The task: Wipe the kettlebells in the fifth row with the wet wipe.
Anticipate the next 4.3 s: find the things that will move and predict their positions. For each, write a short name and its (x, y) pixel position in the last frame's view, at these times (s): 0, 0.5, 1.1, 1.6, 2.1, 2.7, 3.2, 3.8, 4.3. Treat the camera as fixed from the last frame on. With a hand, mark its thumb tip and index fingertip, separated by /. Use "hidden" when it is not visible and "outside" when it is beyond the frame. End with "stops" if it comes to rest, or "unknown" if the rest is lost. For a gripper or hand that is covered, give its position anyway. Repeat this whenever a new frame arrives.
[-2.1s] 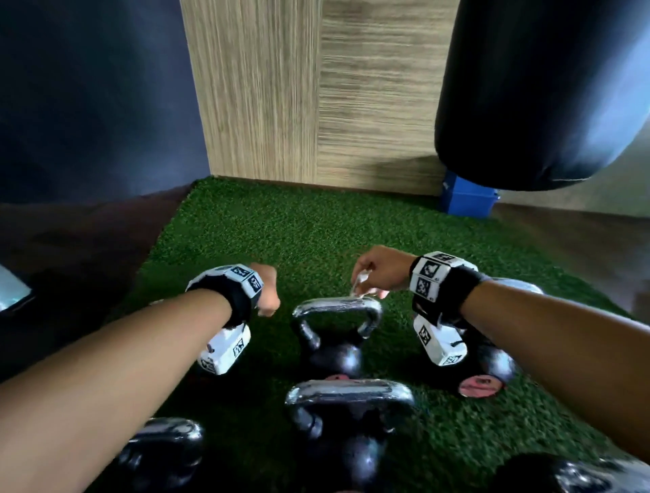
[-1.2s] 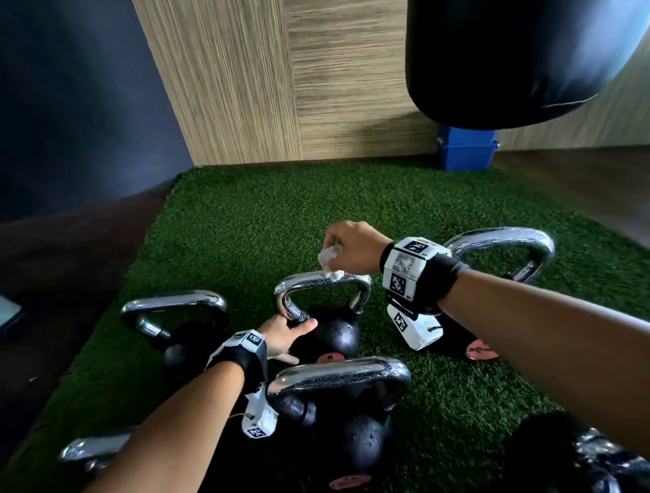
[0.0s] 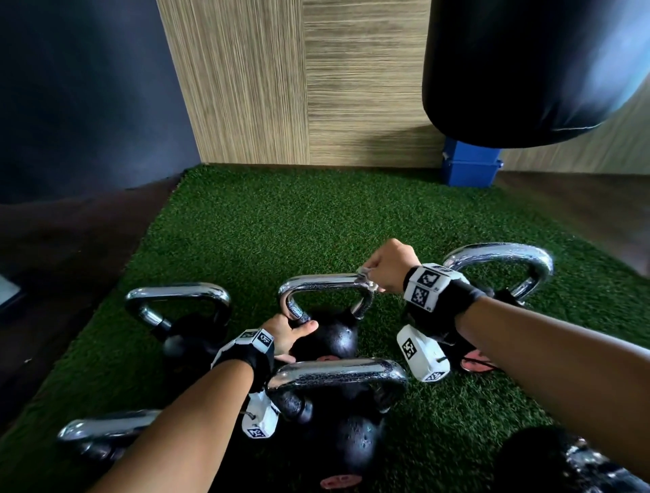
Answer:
white wet wipe: (364, 272) (377, 299) (377, 273) (308, 243) (307, 255) (313, 277) (287, 280) (278, 303) (286, 317)
left hand: (317, 324)/(308, 326) (316, 323)/(297, 328) (278, 266)/(278, 263) (296, 237)/(306, 236) (303, 254)/(305, 246) (317, 273)/(315, 266) (279, 280)/(282, 272) (272, 309)/(271, 299) (285, 318)/(280, 315)
right hand: (372, 275)/(368, 273) (376, 298)/(376, 297) (379, 273)/(379, 274) (312, 246)/(321, 223) (351, 238)/(356, 243) (337, 326)/(355, 328) (338, 326)/(356, 329) (340, 327)/(358, 329) (351, 338)/(349, 320)

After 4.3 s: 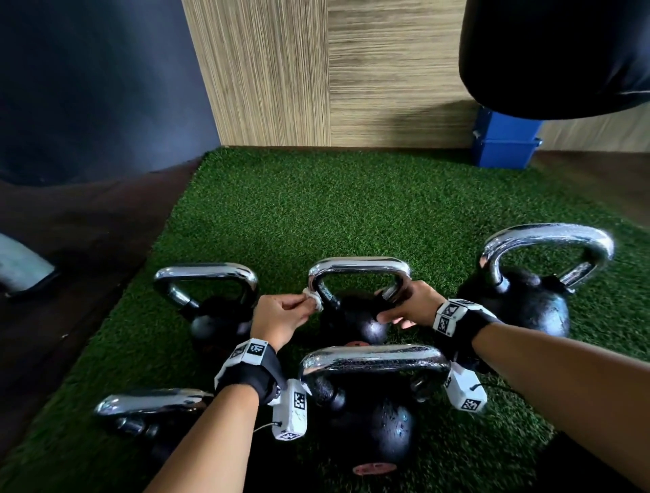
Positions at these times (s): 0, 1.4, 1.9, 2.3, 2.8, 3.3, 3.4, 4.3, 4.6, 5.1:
white wet wipe: (314, 300) (354, 242) (357, 272) (354, 301) (352, 327) (329, 248) (322, 236) (384, 254) (378, 269) (374, 257)
left hand: (312, 301)/(308, 298) (350, 251)/(351, 243) (354, 274)/(352, 273) (353, 306)/(350, 301) (349, 334)/(351, 326) (322, 252)/(321, 243) (317, 237)/(314, 232) (387, 337)/(373, 297) (366, 333)/(361, 321) (370, 343)/(366, 310)
right hand: (381, 324)/(379, 305) (369, 315)/(366, 298) (372, 316)/(364, 302) (370, 316)/(363, 306) (372, 312)/(365, 308) (344, 247)/(337, 235) (333, 247)/(323, 228) (386, 264)/(386, 257) (380, 279)/(379, 271) (370, 265)/(372, 260)

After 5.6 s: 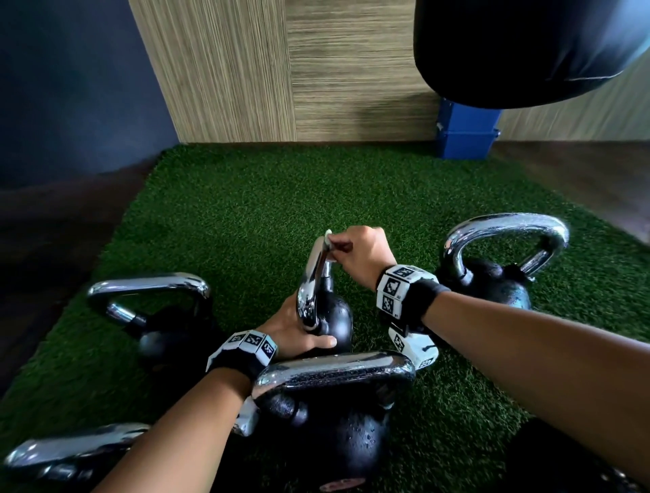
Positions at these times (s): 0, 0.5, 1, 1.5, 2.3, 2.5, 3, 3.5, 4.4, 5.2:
white wet wipe: (328, 242) (307, 244) (295, 277) (306, 291) (322, 290) (323, 288) (309, 256) (331, 267) (334, 287) (349, 254)
small black kettlebell with chrome handle: (320, 302) (315, 300) (307, 301) (307, 300) (319, 303) (317, 304) (319, 304) (319, 303) (316, 309) (314, 318)
left hand: (336, 342)/(328, 293) (331, 326)/(326, 304) (331, 316)/(331, 276) (325, 323)/(333, 289) (334, 342)/(319, 316) (335, 341)/(324, 320) (337, 343)/(328, 325) (332, 346)/(319, 311) (316, 359)/(328, 307) (283, 298)/(306, 264)
right hand: (330, 251)/(326, 245) (310, 255)/(304, 244) (297, 294)/(303, 277) (313, 299)/(302, 291) (324, 291)/(312, 293) (325, 286)/(318, 286) (324, 269)/(319, 266) (327, 262)/(335, 257) (333, 282)/(339, 282) (349, 265)/(353, 252)

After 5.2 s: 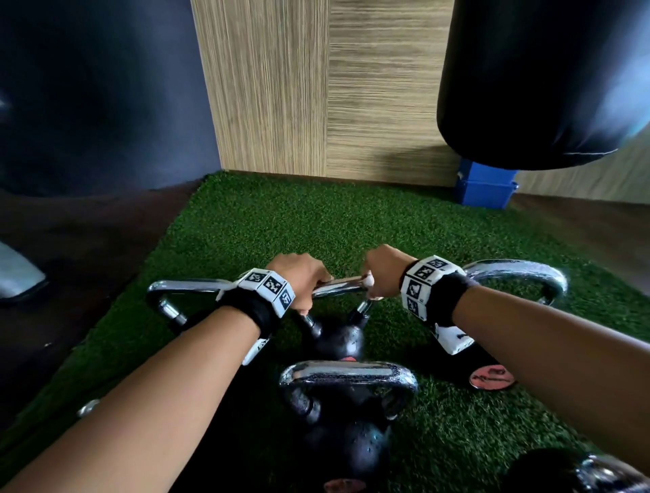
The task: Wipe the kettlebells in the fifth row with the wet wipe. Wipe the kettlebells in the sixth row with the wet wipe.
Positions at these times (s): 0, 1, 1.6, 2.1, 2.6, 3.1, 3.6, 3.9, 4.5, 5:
white wet wipe: (368, 281) (356, 349) (347, 364) (393, 364) (419, 382) (409, 409) (372, 345) (370, 348) (348, 373) (287, 377)
small black kettlebell with chrome handle: (336, 325) (347, 341) stops
left hand: (308, 311)/(329, 284) (331, 444)/(317, 398) (345, 436)/(324, 383) (342, 435)/(319, 380) (344, 435)/(323, 379) (339, 454)/(324, 406) (346, 305)/(362, 297) (375, 344)/(378, 320) (357, 368)/(358, 353) (286, 372)/(292, 358)
right hand: (367, 289)/(371, 279) (362, 366)/(349, 324) (342, 368)/(349, 358) (388, 362)/(405, 370) (420, 393)/(420, 396) (408, 407)/(404, 410) (389, 361)/(387, 330) (377, 350)/(399, 326) (368, 431)/(375, 399) (370, 429)/(376, 402)

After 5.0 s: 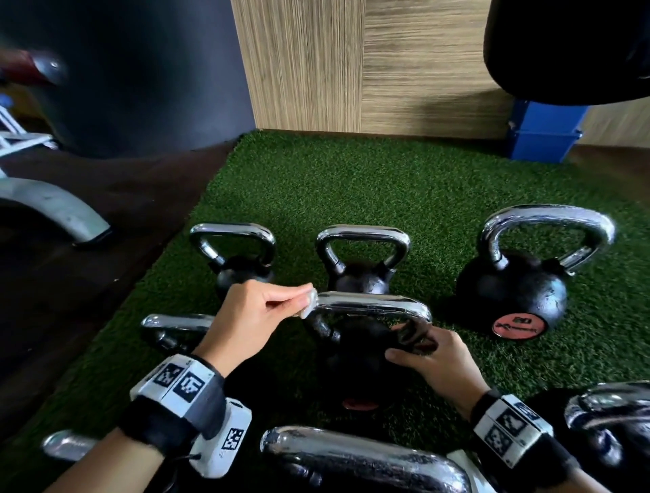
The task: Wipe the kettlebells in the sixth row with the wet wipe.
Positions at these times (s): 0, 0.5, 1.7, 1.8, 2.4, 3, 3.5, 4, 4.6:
white wet wipe: (309, 303) (297, 322) (357, 311) (358, 306) (364, 276) (355, 307) (345, 360) (343, 381) (362, 273)
left hand: (308, 299)/(314, 287) (292, 319)/(300, 302) (364, 301)/(365, 302) (362, 307)/(360, 313) (367, 277)/(369, 266) (360, 304)/(363, 297) (354, 357)/(356, 343) (352, 387)/(355, 373) (355, 283)/(356, 267)
right hand: (386, 357)/(393, 336) (386, 357)/(394, 338) (383, 387)/(374, 384) (390, 363)/(379, 350) (368, 349)/(381, 313) (370, 350)/(383, 314) (371, 352)/(385, 317) (370, 353)/(381, 319) (366, 295)/(372, 264)

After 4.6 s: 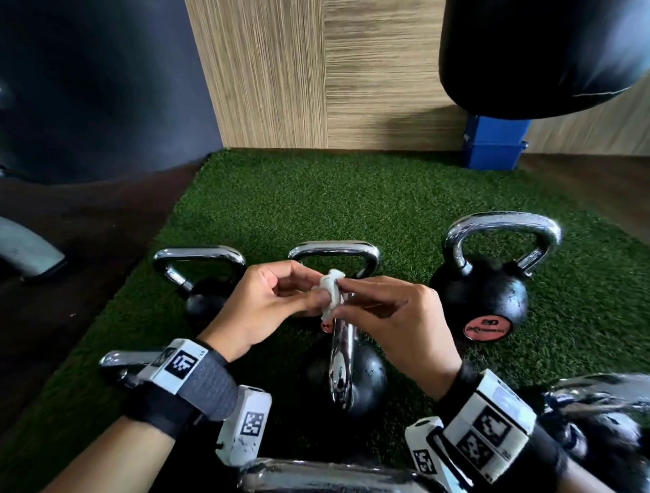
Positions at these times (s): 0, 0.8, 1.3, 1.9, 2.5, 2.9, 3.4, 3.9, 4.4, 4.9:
white wet wipe: (331, 292) (360, 315) (361, 293) (349, 316) (345, 372) (349, 375) (347, 386) (351, 364) (329, 323) (335, 299)
medium black kettlebell with chrome handle: (344, 362) (344, 361) (345, 357) (344, 348) (342, 347) (342, 356) stops
left hand: (325, 302)/(325, 285) (359, 434)/(360, 326) (361, 410)/(355, 320) (352, 402)/(358, 329) (345, 404)/(338, 368) (346, 413)/(364, 346) (346, 424)/(363, 355) (346, 427)/(352, 336) (348, 418)/(349, 330) (347, 419)/(362, 331)
right hand: (336, 314)/(341, 282) (353, 320)/(357, 314) (358, 297)/(356, 283) (350, 320)/(346, 305) (344, 383)/(351, 361) (343, 378)/(335, 378) (335, 375)/(325, 377) (344, 361)/(345, 342) (339, 334)/(363, 319) (346, 308)/(366, 298)

